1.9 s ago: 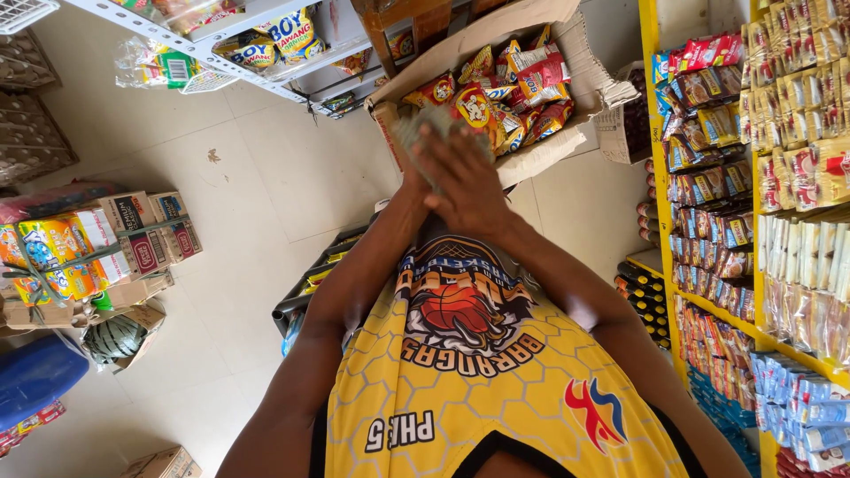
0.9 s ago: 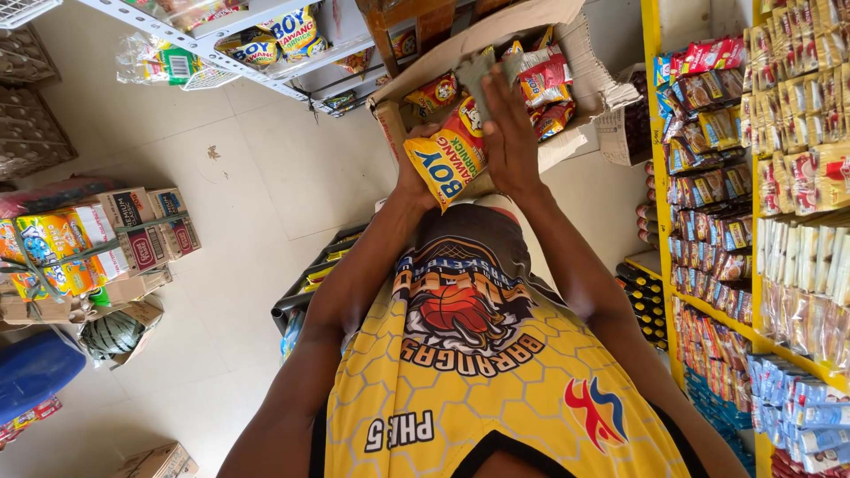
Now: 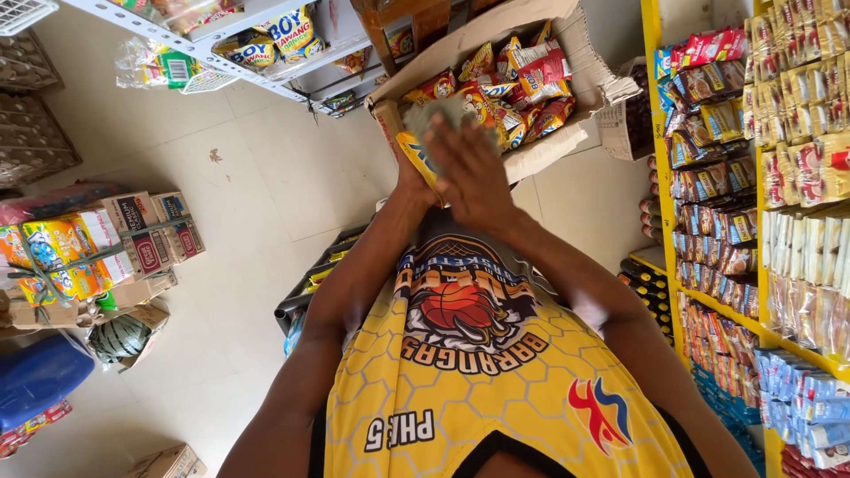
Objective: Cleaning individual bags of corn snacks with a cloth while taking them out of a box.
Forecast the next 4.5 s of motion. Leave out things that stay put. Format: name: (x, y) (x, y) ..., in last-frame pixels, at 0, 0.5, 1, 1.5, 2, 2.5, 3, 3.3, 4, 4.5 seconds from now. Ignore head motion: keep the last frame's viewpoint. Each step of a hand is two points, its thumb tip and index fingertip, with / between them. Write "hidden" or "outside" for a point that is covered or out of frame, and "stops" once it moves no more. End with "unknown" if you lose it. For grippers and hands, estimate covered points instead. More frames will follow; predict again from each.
gray-green cleaning cloth: (436, 122) (486, 89) (508, 175) (490, 183) (516, 134) (471, 83) (479, 93) (491, 116) (491, 107) (492, 86)
yellow and red Boy Bawang corn snack bag: (438, 149) (452, 152) (448, 161) (446, 134) (443, 128) (440, 126) (447, 133) (454, 134) stops
left hand: (424, 122)/(476, 128) (403, 116)/(464, 133) (390, 101)/(456, 134) (356, 116)/(450, 121) (439, 124)/(443, 121) (446, 132)/(451, 125) (453, 138)/(460, 135) (450, 140)/(456, 136) (455, 132)/(459, 134) (459, 137)/(468, 133)
right hand: (439, 184)/(422, 135) (504, 108)/(492, 81) (501, 144)/(490, 133) (500, 141)/(492, 134) (525, 129)/(531, 114) (455, 138)/(465, 92) (465, 143)/(476, 102) (494, 121)/(489, 96) (495, 123)/(490, 88) (480, 137)/(494, 95)

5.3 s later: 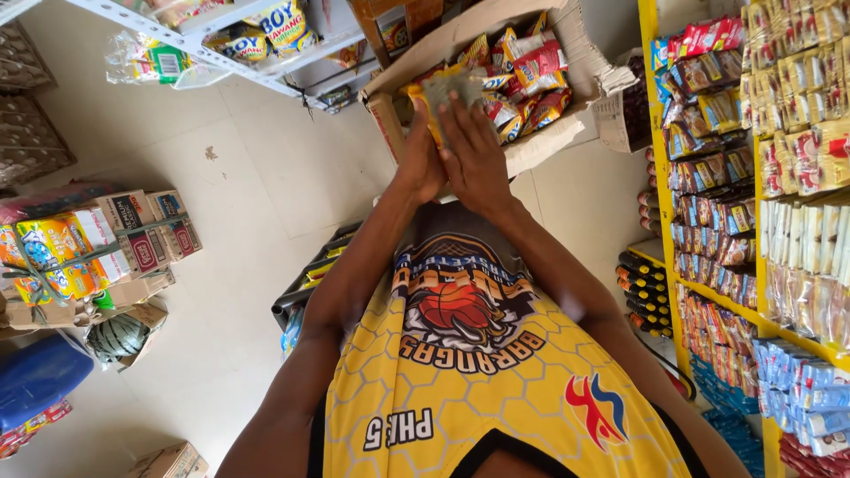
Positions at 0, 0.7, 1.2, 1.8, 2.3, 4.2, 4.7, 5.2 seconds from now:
gray-green cleaning cloth: (452, 96) (451, 94) (447, 85) (448, 96) (462, 80) hidden hidden (459, 47)
left hand: (414, 101)/(456, 98) (417, 104)/(461, 97) (441, 123)/(461, 120) (448, 120)/(440, 116) (440, 119)/(447, 117) (247, 47)/(218, 19) unknown
right hand: (443, 148)/(438, 106) (436, 150)/(427, 107) (445, 135)/(439, 90) (447, 145)/(437, 106) (451, 129)/(450, 88) unknown

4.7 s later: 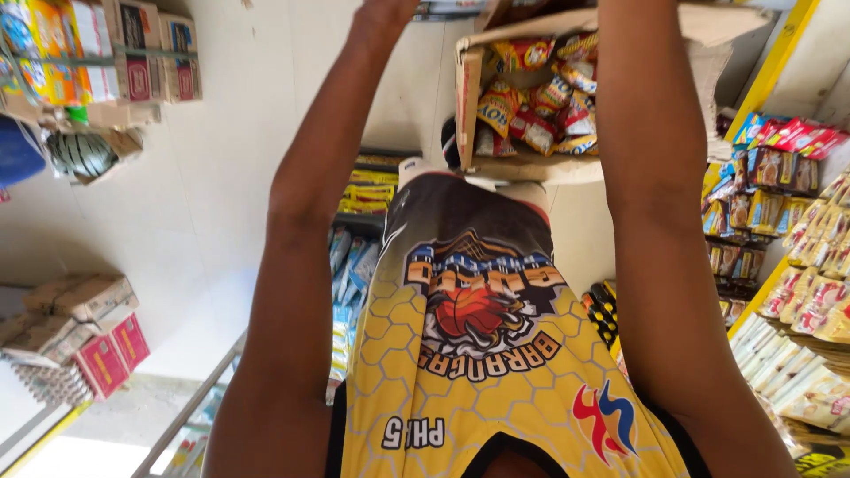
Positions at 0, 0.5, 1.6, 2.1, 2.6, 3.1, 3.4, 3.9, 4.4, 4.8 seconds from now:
gray-green cleaning cloth: hidden (579, 94) (580, 155) (593, 177) (599, 218) (569, 274) (572, 272) (524, 316) (515, 293) (474, 276)
yellow and red Boy Bawang corn snack bag: (534, 131) (534, 131) (534, 131) (549, 156) (536, 204) (528, 220) (534, 219) (510, 208) (530, 192) (509, 165)

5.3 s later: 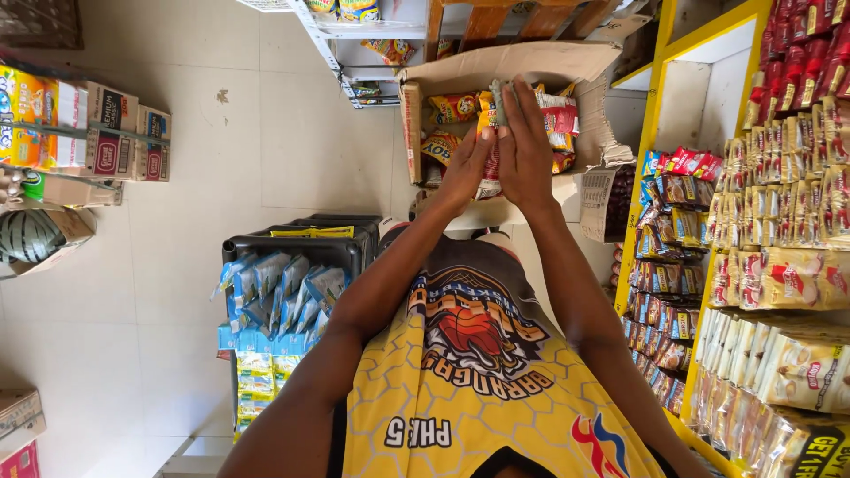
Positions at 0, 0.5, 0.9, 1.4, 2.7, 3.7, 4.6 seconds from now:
gray-green cleaning cloth: (499, 104) (489, 99) (502, 89) (502, 95) (540, 152) (558, 124) (554, 111)
yellow and red Boy Bawang corn snack bag: (490, 141) (484, 129) (489, 130) (492, 137) (507, 128) (483, 133) (485, 129)
left hand: (488, 133)/(503, 122) (478, 170)/(486, 115) (467, 170)/(485, 113) (466, 177)/(488, 123) (487, 138)/(491, 111) (453, 119)/(467, 124) (447, 114)/(462, 134)
right hand: (504, 131)/(502, 89) (497, 127)/(490, 86) (507, 113)/(498, 79) (517, 121)/(495, 86) (555, 111)/(537, 103) (600, 109)/(576, 95) (573, 108)/(582, 83)

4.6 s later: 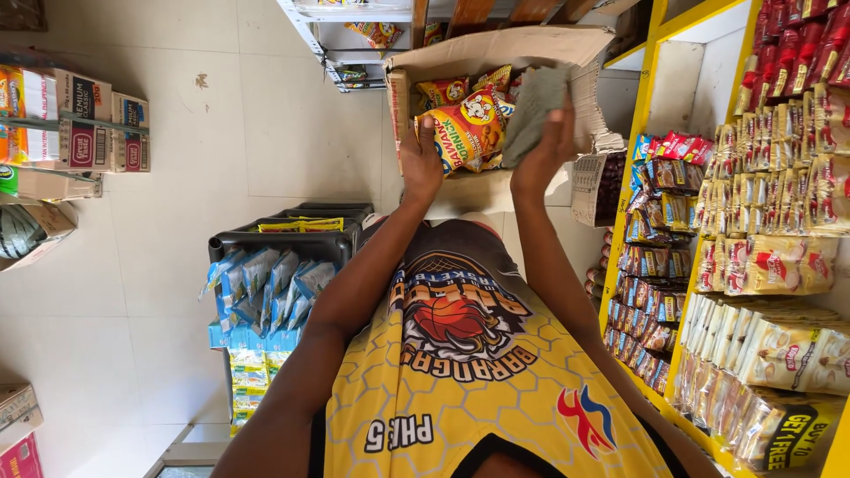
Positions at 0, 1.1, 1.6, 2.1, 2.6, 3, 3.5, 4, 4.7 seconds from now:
gray-green cleaning cloth: (535, 114) (479, 120) (460, 123) (460, 113) (467, 112) (465, 109) (483, 95) (504, 136) (490, 150)
yellow and red Boy Bawang corn snack bag: (465, 131) (478, 128) (484, 123) (482, 113) (476, 111) (480, 108) (470, 129) (468, 139) (463, 140)
left hand: (425, 117)/(441, 137) (433, 121)/(449, 138) (433, 135)/(442, 131) (429, 122)/(440, 125) (434, 112)/(448, 113) (433, 118)/(445, 120) (445, 111)/(459, 124) (446, 114)/(463, 132) (439, 119)/(455, 140)
right hand: (554, 112)/(564, 86) (448, 154)/(438, 120) (445, 153)/(437, 126) (442, 149)/(437, 113) (456, 140)/(448, 107) (452, 150)/(444, 114) (482, 117)/(475, 83) (504, 96)/(496, 84) (503, 129)/(491, 116)

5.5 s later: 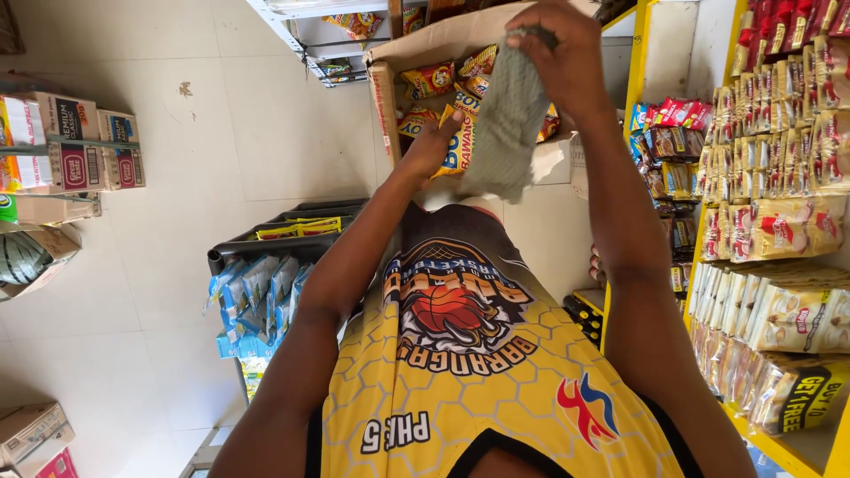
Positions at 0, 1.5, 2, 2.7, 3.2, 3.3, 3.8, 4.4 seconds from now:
gray-green cleaning cloth: (509, 117) hidden (483, 71) (485, 61) (474, 66) (453, 77) (440, 92) (470, 64)
yellow and red Boy Bawang corn snack bag: (461, 135) (458, 93) (449, 82) (458, 89) (451, 85) (450, 72) (457, 69) (444, 78)
left hand: (458, 114)/(466, 138) (470, 62)/(476, 90) (429, 48)/(449, 79) (432, 73)/(452, 85) (418, 77)/(444, 90) (414, 78)/(441, 87) (418, 82)/(436, 88) (408, 77)/(428, 72)

